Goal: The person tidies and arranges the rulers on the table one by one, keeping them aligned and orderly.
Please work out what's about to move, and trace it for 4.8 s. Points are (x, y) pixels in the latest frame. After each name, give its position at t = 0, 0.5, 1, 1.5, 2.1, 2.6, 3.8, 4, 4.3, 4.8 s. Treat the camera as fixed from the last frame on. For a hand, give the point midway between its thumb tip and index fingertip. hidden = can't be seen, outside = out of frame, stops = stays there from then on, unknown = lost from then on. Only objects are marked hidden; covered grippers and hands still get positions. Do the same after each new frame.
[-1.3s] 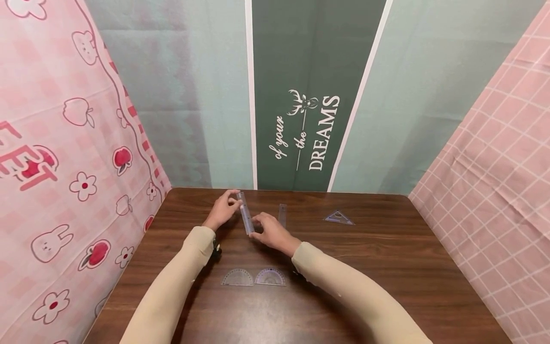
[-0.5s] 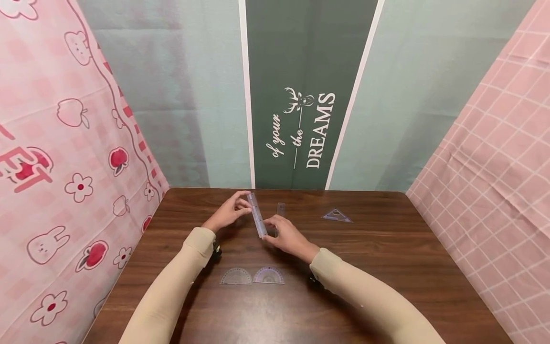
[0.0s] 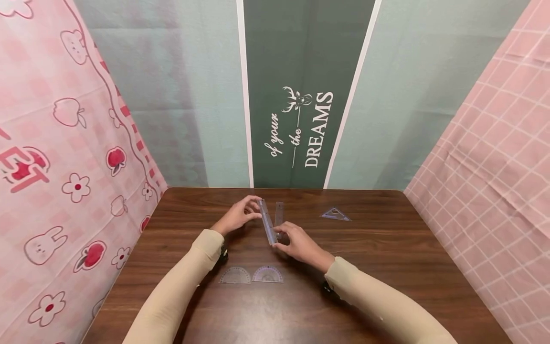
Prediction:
blue-tinted straight ruler: (267, 223) (279, 234) (287, 244) (292, 252) (291, 255) stops
left hand: (266, 208) (279, 219) (290, 228) (295, 237) (295, 241) (295, 242) (295, 242) (296, 239) (294, 229) (284, 214)
right hand: (278, 240) (289, 254) (298, 264) (301, 274) (301, 279) (302, 280) (301, 276) (299, 267) (295, 250) (288, 238)

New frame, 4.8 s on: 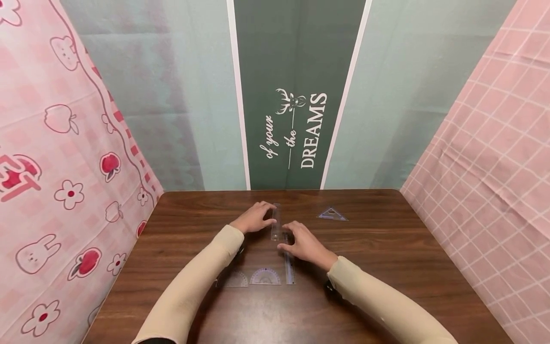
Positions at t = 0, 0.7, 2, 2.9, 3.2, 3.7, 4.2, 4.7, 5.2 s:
clear straight ruler: (276, 223) (276, 223) (276, 223) (276, 221) (274, 220) (273, 222) (277, 223) (283, 227) (291, 231)
left hand: (281, 216) (280, 209) (279, 209) (277, 207) (276, 207) (275, 206) (274, 204) (281, 205) (290, 214)
right hand: (285, 239) (283, 234) (282, 236) (282, 237) (282, 237) (281, 237) (281, 237) (288, 240) (299, 248)

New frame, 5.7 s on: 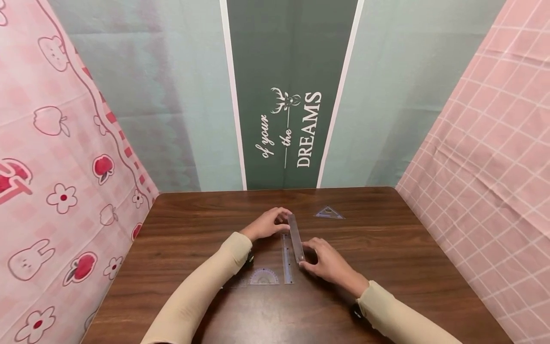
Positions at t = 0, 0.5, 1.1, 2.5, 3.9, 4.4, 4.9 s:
clear straight ruler: (296, 239) (300, 248) (301, 254) stops
left hand: (296, 222) (301, 231) (302, 236) (301, 239) (304, 229) (313, 220) (321, 215)
right hand: (306, 257) (311, 268) (310, 272) (311, 275) (321, 253) (332, 231) (338, 223)

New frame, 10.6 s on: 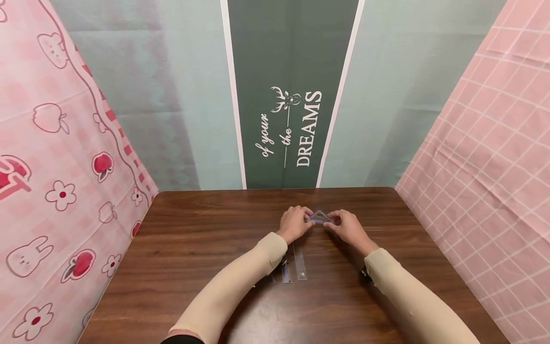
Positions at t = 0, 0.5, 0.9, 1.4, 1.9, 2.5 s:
blue triangular set square: (319, 218) (322, 228) (325, 237) (329, 251) (330, 262) (330, 266)
left hand: (320, 220) (324, 232) (327, 242) (330, 256) (329, 268) (329, 274)
right hand: (333, 224) (337, 234) (340, 243) (344, 256) (344, 267) (345, 272)

